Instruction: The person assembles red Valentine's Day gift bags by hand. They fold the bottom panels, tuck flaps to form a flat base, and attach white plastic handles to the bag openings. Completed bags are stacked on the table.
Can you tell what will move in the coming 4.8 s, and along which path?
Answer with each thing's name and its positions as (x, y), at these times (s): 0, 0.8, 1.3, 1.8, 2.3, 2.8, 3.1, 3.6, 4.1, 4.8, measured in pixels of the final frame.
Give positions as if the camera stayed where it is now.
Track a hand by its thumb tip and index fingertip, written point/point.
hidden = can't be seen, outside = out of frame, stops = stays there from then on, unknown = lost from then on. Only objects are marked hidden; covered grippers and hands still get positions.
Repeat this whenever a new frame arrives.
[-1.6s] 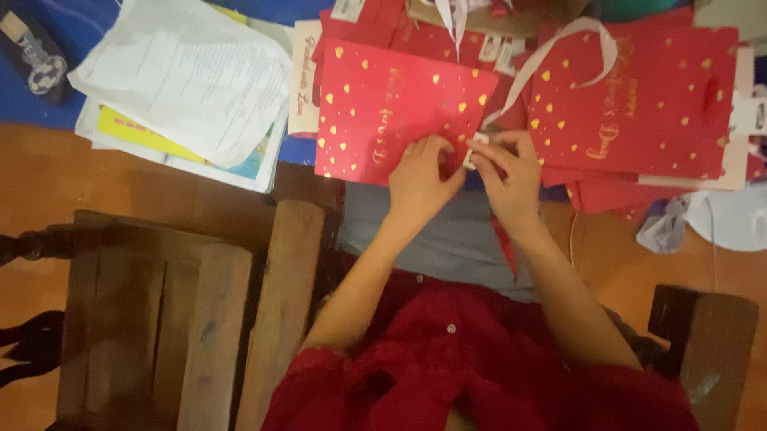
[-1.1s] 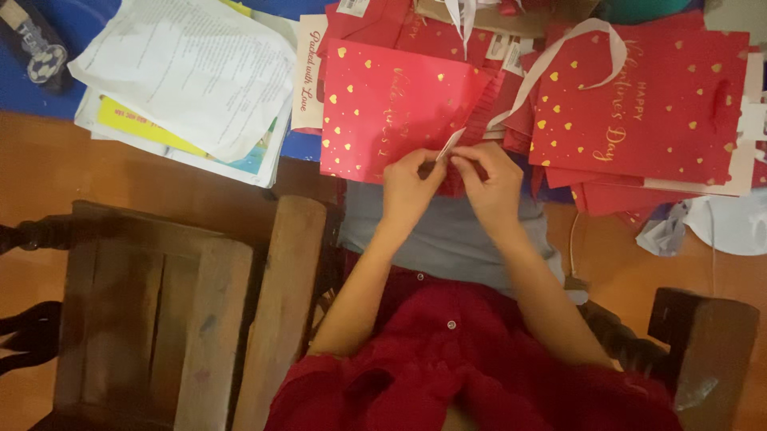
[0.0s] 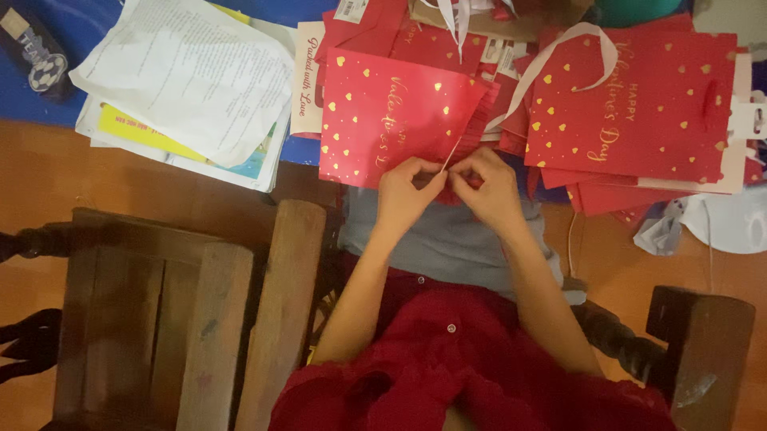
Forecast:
red Valentine's gift bag with gold hearts: (400, 122) (401, 130) (399, 133) (398, 133) (399, 132) (398, 136) (397, 134) (399, 136) (399, 140) (394, 144)
red ribbon handle: hidden hidden (505, 251) (415, 162) (411, 162) (394, 160) (395, 168) (390, 170) (385, 170) (378, 164)
left hand: (442, 173)/(438, 167) (442, 185)/(439, 178) (437, 179)/(435, 169) (434, 178)/(430, 163) (424, 160)/(425, 157) (414, 158)/(424, 164) (430, 175)/(427, 168) (426, 179)/(421, 162) (399, 162)/(406, 166) (372, 165)/(386, 169)

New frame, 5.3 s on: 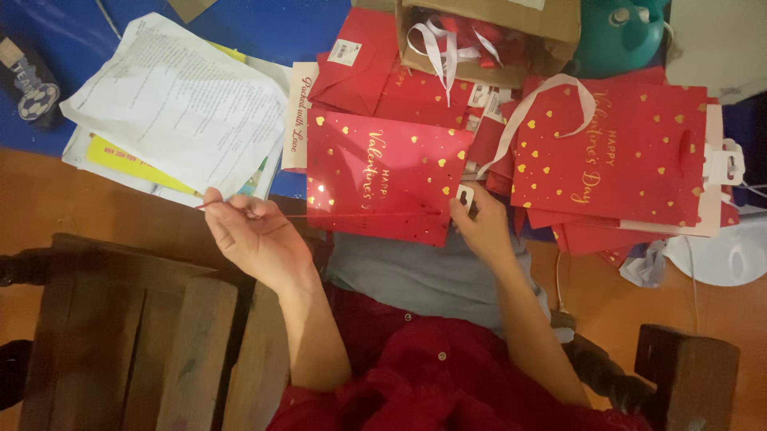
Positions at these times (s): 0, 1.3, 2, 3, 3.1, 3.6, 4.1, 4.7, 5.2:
red Valentine's gift bag with gold hearts: (385, 177) (380, 188) (381, 188) (384, 190) stops
red ribbon handle: (318, 215) (402, 244) (394, 250) hidden hidden (454, 192) (464, 186) (460, 205) (466, 197)
left hand: (214, 213)/(214, 192) (435, 201)/(428, 199) (439, 192)/(434, 189) (454, 203)/(435, 198) (452, 200)/(436, 198) (444, 195)/(432, 195) stops
right hand: (452, 199)/(451, 190) (450, 214)/(455, 182) (461, 215)/(450, 195) (459, 201)/(461, 195) (462, 199)/(463, 194) (450, 201)/(453, 194) (453, 204)/(450, 192) (463, 205)/(462, 193) (488, 198)/(472, 198)

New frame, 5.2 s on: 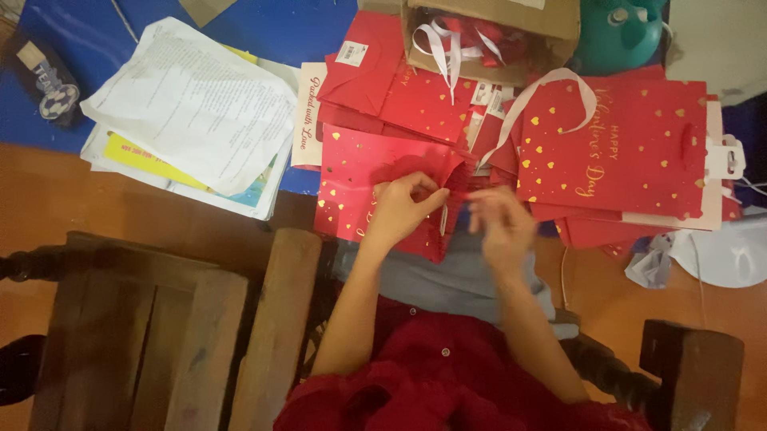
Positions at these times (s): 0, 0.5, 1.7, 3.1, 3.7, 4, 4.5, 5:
red Valentine's gift bag with gold hearts: (388, 193) (387, 191) (402, 245) (407, 167) stops
red ribbon handle: hidden hidden hidden hidden (495, 74) (495, 141) (477, 196) (493, 203)
left hand: (445, 194)/(432, 193) (447, 185)/(431, 195) (461, 236)/(448, 238) (457, 193)/(445, 179) (450, 188)/(440, 191) (449, 187)/(438, 192) (464, 202)/(443, 169) (465, 202)/(469, 192)
right hand: (492, 196)/(477, 196) (504, 203)/(491, 197) (448, 231)/(448, 205) (494, 104)/(493, 78) (511, 110)/(510, 104) (504, 153)/(510, 135) (481, 224)/(479, 204) (538, 214)/(536, 205)

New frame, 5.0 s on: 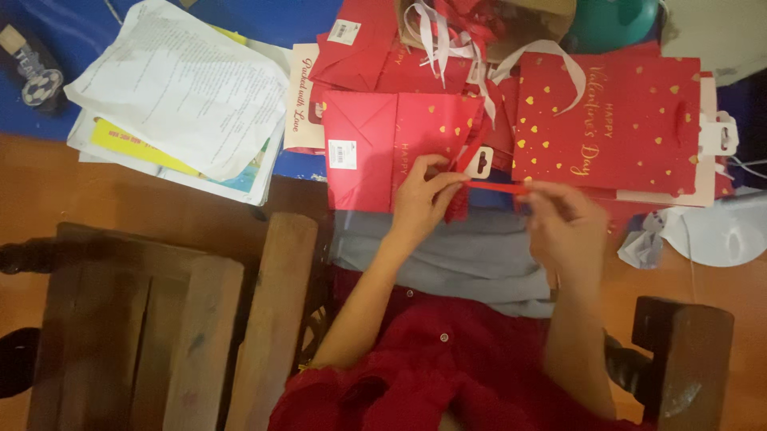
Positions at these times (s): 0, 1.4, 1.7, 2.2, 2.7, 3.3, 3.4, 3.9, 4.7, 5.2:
red Valentine's gift bag with gold hearts: (399, 153) (395, 160) (396, 160) (396, 161) (396, 161) (388, 164) (387, 165) (387, 166) (396, 185) (401, 203)
red ribbon handle: (489, 186) (441, 198) (443, 201) (416, 187) (428, 192) (390, 174) (399, 173) (424, 211) (382, 181) (375, 206)
left hand: (460, 185)/(464, 176) (434, 196)/(429, 192) (436, 196)/(432, 193) (397, 177)/(402, 178) (435, 201)/(435, 188) (394, 174)/(400, 175) (409, 175)/(411, 175) (416, 210)/(431, 197) (392, 187)/(398, 184) (313, 180)/(317, 171)
right hand: (534, 195)/(531, 187) (446, 198)/(448, 193) (447, 196)/(451, 190) (439, 200)/(443, 193) (448, 202)/(449, 189) (444, 193)/(452, 190) (445, 193)/(452, 190) (449, 194)/(454, 189) (463, 202)/(468, 194) (465, 225)/(472, 218)

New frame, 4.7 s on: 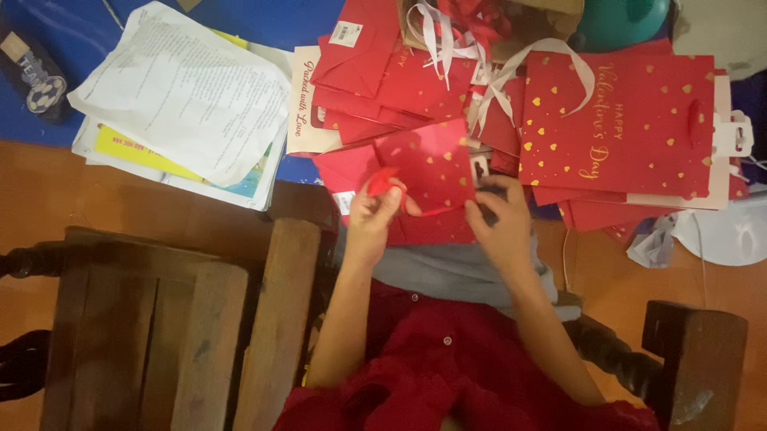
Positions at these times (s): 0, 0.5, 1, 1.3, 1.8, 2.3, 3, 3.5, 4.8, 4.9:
red Valentine's gift bag with gold hearts: (400, 187) (405, 206) (404, 206) (404, 206) (401, 210) (396, 212) (396, 214) (406, 216) stops
red ribbon handle: (386, 183) (379, 210) (434, 217) (439, 221) hidden hidden hidden (457, 220) (466, 231) (490, 233)
left hand: (397, 189)/(402, 186) (317, 184)/(321, 175) (422, 198)/(426, 193) (446, 215)/(439, 211) (447, 217)/(439, 213) (443, 222)/(438, 216) (441, 227)/(434, 223) (457, 228)/(444, 214) (448, 218)/(443, 210) (449, 217)/(445, 208)
right hand: (469, 204)/(473, 196) (471, 226)/(478, 219) (469, 214)/(476, 197) (469, 208)/(474, 185) (463, 215)/(467, 200) (469, 227)/(463, 212) (459, 233)/(460, 224) (467, 224)/(470, 217) (463, 222)/(461, 208) (477, 210)/(477, 203)

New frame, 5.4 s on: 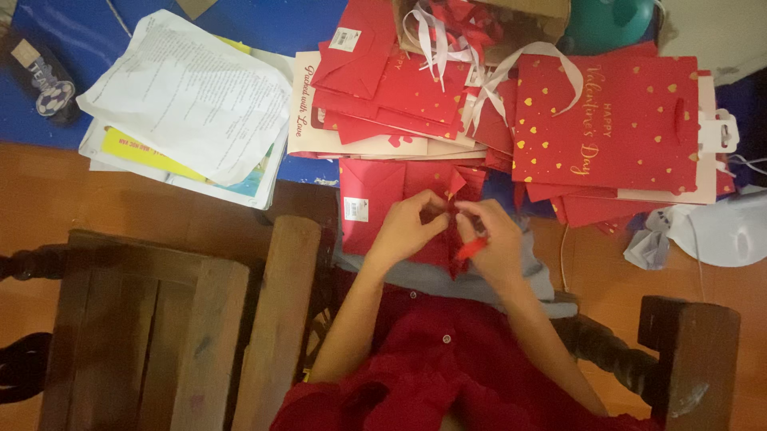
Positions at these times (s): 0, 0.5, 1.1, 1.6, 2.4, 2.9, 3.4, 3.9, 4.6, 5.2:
red ribbon handle: (471, 247) (469, 240) (469, 238) (494, 221) (483, 213) (478, 217) hidden hidden hidden (420, 207)
left hand: (446, 218)/(444, 209) (448, 219)/(443, 211) (446, 220)/(443, 212) (448, 219)/(442, 210) (450, 219)/(445, 215) (452, 218)/(444, 208) (450, 220)/(446, 219) (449, 222)/(440, 215) (441, 221)/(435, 217) (412, 189)/(415, 190)
right hand: (458, 218)/(459, 204) (466, 217)/(469, 211) (462, 223)/(461, 208) (485, 207)/(479, 206) (484, 214)/(474, 212) (469, 220)/(465, 205) (466, 212)/(473, 189) (471, 212)/(494, 182) (461, 226)/(475, 185) (459, 221)/(474, 181)

